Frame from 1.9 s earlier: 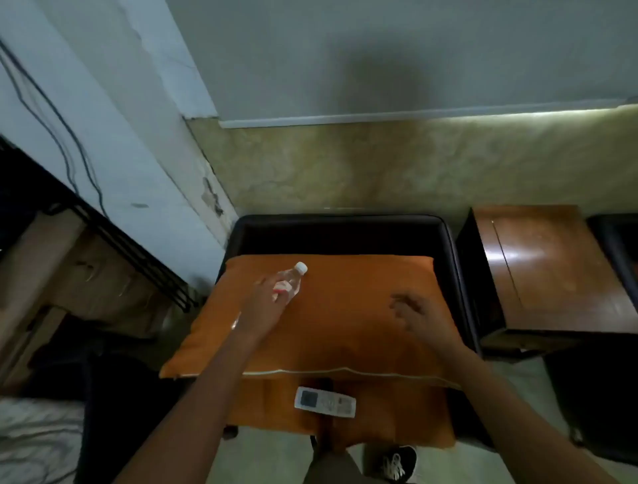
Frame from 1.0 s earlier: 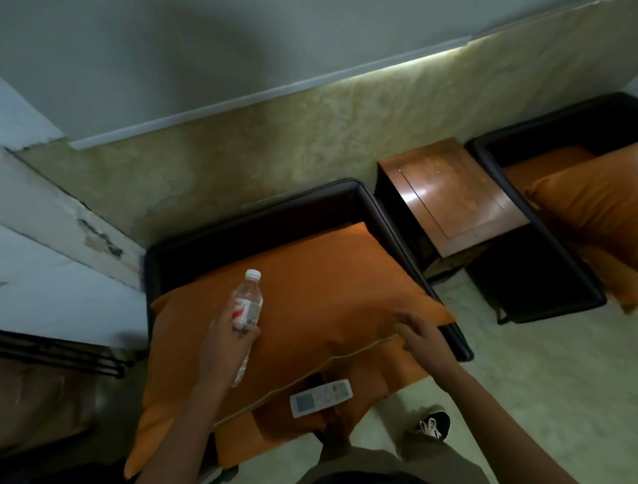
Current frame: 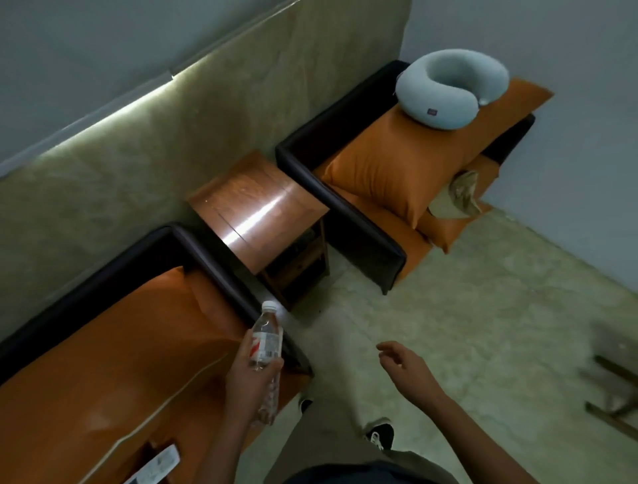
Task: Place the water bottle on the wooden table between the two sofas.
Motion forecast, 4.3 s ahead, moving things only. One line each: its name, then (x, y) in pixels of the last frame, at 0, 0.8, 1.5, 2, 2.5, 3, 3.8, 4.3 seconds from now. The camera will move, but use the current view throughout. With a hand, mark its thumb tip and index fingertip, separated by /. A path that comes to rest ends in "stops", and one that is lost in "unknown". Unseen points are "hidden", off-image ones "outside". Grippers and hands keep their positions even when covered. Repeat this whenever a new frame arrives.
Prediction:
clear plastic water bottle: (266, 353) (239, 252) (223, 188) (204, 179) (208, 191) (202, 186) (194, 182) (195, 184)
left hand: (280, 362)/(257, 327) (246, 241)/(213, 224) (219, 169)/(201, 164) (200, 172)/(179, 166) (208, 183)/(190, 180) (202, 188)/(189, 186) (194, 182)/(178, 181) (178, 170)/(160, 163)
right hand: (382, 358)/(375, 349) (314, 228)/(309, 226) (208, 152)/(203, 140) (199, 163)/(189, 150) (211, 191)/(204, 180) (208, 190)/(202, 180) (199, 181)/(200, 176) (189, 168)/(183, 157)

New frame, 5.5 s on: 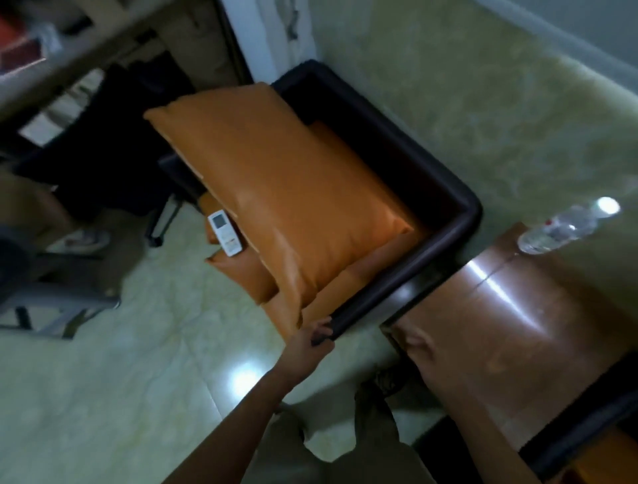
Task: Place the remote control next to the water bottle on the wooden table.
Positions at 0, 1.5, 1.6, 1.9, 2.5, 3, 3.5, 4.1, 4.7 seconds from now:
white remote control: (225, 233) (225, 233) (225, 233) (223, 230) (218, 247) (194, 322) outside outside outside
left hand: (333, 344)/(333, 327) (125, 280)/(139, 271) (131, 275)/(146, 269) (148, 268)/(162, 268) (145, 243)/(163, 237) (149, 260)/(169, 255) (173, 387)/(193, 378) (292, 457)/(310, 445) (415, 407)/(427, 395)
right hand: (413, 352)/(402, 330) (185, 254)/(205, 255) (188, 250)/(207, 240) (209, 244)/(239, 236) (203, 262)/(229, 258) (168, 338)/(200, 340) outside outside outside

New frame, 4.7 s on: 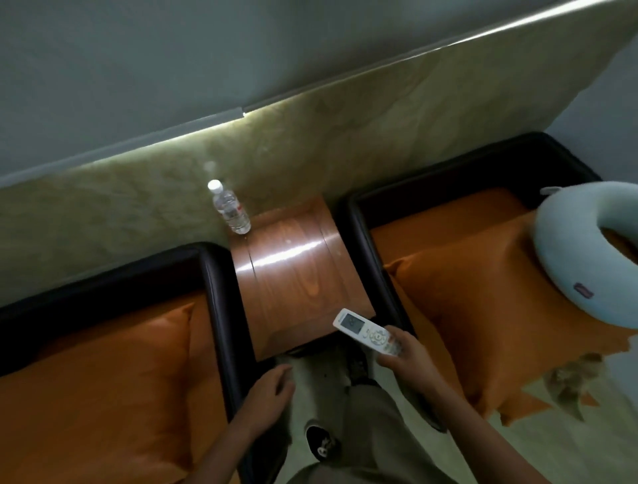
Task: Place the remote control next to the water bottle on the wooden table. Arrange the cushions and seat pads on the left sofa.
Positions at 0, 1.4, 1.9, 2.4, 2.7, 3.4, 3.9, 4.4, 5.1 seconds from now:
white remote control: (368, 332) (285, 229) (281, 221) (280, 216) (277, 211) (273, 215) stops
left hand: (296, 378)/(296, 361) (274, 242)/(260, 230) (276, 234)/(256, 227) (276, 239)/(258, 228) (276, 237)/(258, 223) (276, 263)/(266, 246) (277, 343)/(267, 328) (250, 428)/(238, 415) outside
right hand: (379, 361)/(384, 330) (301, 236)/(297, 219) (306, 229)/(309, 210) (304, 229)/(303, 211) (293, 220)/(298, 204) (305, 238)/(309, 221) (322, 282)/(322, 271) (296, 337)/(291, 335) outside

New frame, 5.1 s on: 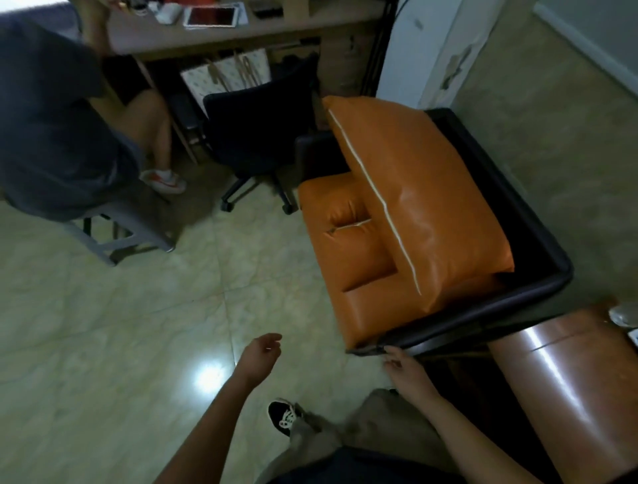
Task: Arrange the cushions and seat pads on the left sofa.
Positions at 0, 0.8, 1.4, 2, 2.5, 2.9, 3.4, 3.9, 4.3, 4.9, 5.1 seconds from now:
large orange cushion: (419, 195) (419, 195) (419, 195) (419, 195) (416, 186) (428, 185) (443, 187) (450, 184) (450, 198) (455, 196) (462, 195)
left hand: (277, 350)/(281, 341) (245, 240)/(251, 234) (292, 148)/(300, 147) (347, 127)/(355, 111) (374, 144)/(387, 125) (403, 138)/(416, 120) (446, 125)/(452, 117) (464, 131)/(472, 129) (472, 142)/(471, 146) (447, 149)/(448, 134) (457, 150)/(463, 131)
right hand: (383, 363)/(382, 348) (324, 242)/(324, 237) (338, 179)/(350, 171) (420, 223)/(438, 221) (416, 224)/(445, 216) (441, 212)/(472, 215) (490, 190)/(510, 196) (492, 169)/(510, 181) (504, 185)/(506, 188) (489, 202)/(510, 206) (501, 199)/(523, 203)

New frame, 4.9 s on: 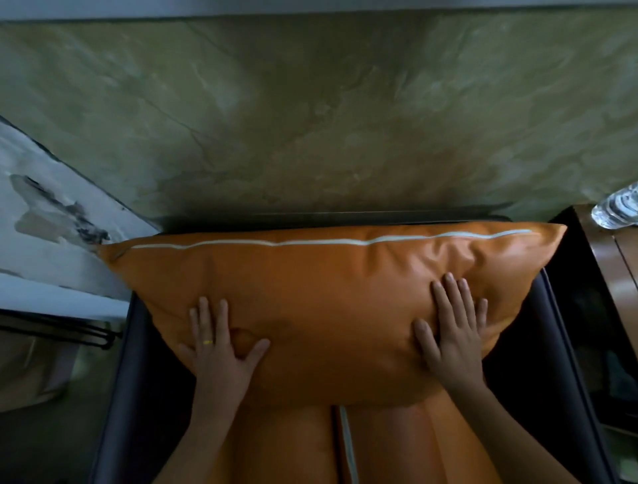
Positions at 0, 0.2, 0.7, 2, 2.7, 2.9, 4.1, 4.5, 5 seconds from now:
large orange cushion: (337, 314) (334, 295) (331, 302) (336, 303) (338, 298) (331, 281) stops
small orange cushion: (286, 446) (286, 446) (286, 446) (286, 446) (286, 446) (286, 446) outside outside outside
left hand: (266, 336)/(222, 298) (270, 306)/(230, 266) (184, 264)/(139, 240) (210, 259)/(164, 230) (302, 341)/(279, 293) (278, 434)/(251, 387) outside outside outside
right hand: (419, 319)/(434, 283) (410, 284)/(423, 249) (492, 252)/(523, 232) (479, 254)/(515, 223) (381, 318)/(391, 276) (348, 387)/(359, 339) outside outside outside/(273, 483)

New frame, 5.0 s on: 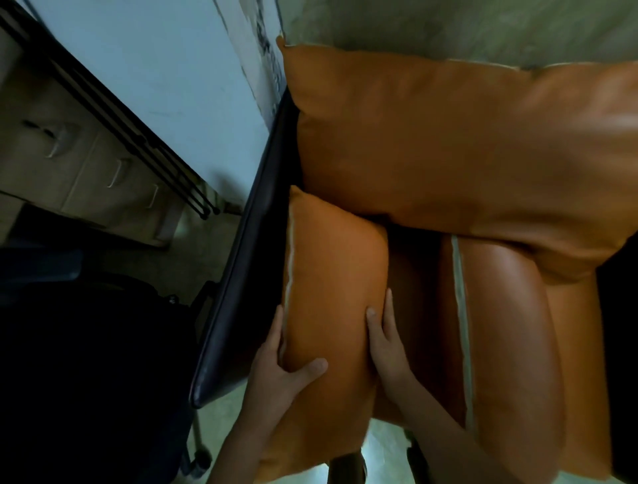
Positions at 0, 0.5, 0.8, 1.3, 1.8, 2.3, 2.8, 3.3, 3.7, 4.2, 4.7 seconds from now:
small orange cushion: (329, 334) (326, 321) (308, 319) (310, 316) (308, 289) (301, 301) stops
small orange cushion: (501, 354) (501, 354) (501, 354) (501, 354) (501, 354) (501, 354) (501, 354) (484, 365) (480, 362) (478, 365) (527, 430)
left hand: (332, 362)/(276, 302) (319, 342)/(287, 293) (299, 333)/(264, 295) (307, 337)/(264, 293) (307, 303)/(272, 262) (356, 321)/(342, 279) (519, 329)/(507, 281) (525, 322)/(537, 283) (544, 307)/(538, 267) (543, 309)/(531, 270) (531, 349)/(540, 312)
right hand: (367, 308)/(391, 286) (348, 330)/(380, 301) (326, 320)/(360, 290) (330, 315)/(358, 288) (328, 285)/(356, 263) (412, 314)/(434, 279) (573, 367)/(603, 342) (575, 440)/(570, 436) (570, 448)/(556, 452) (564, 459)/(564, 470) outside

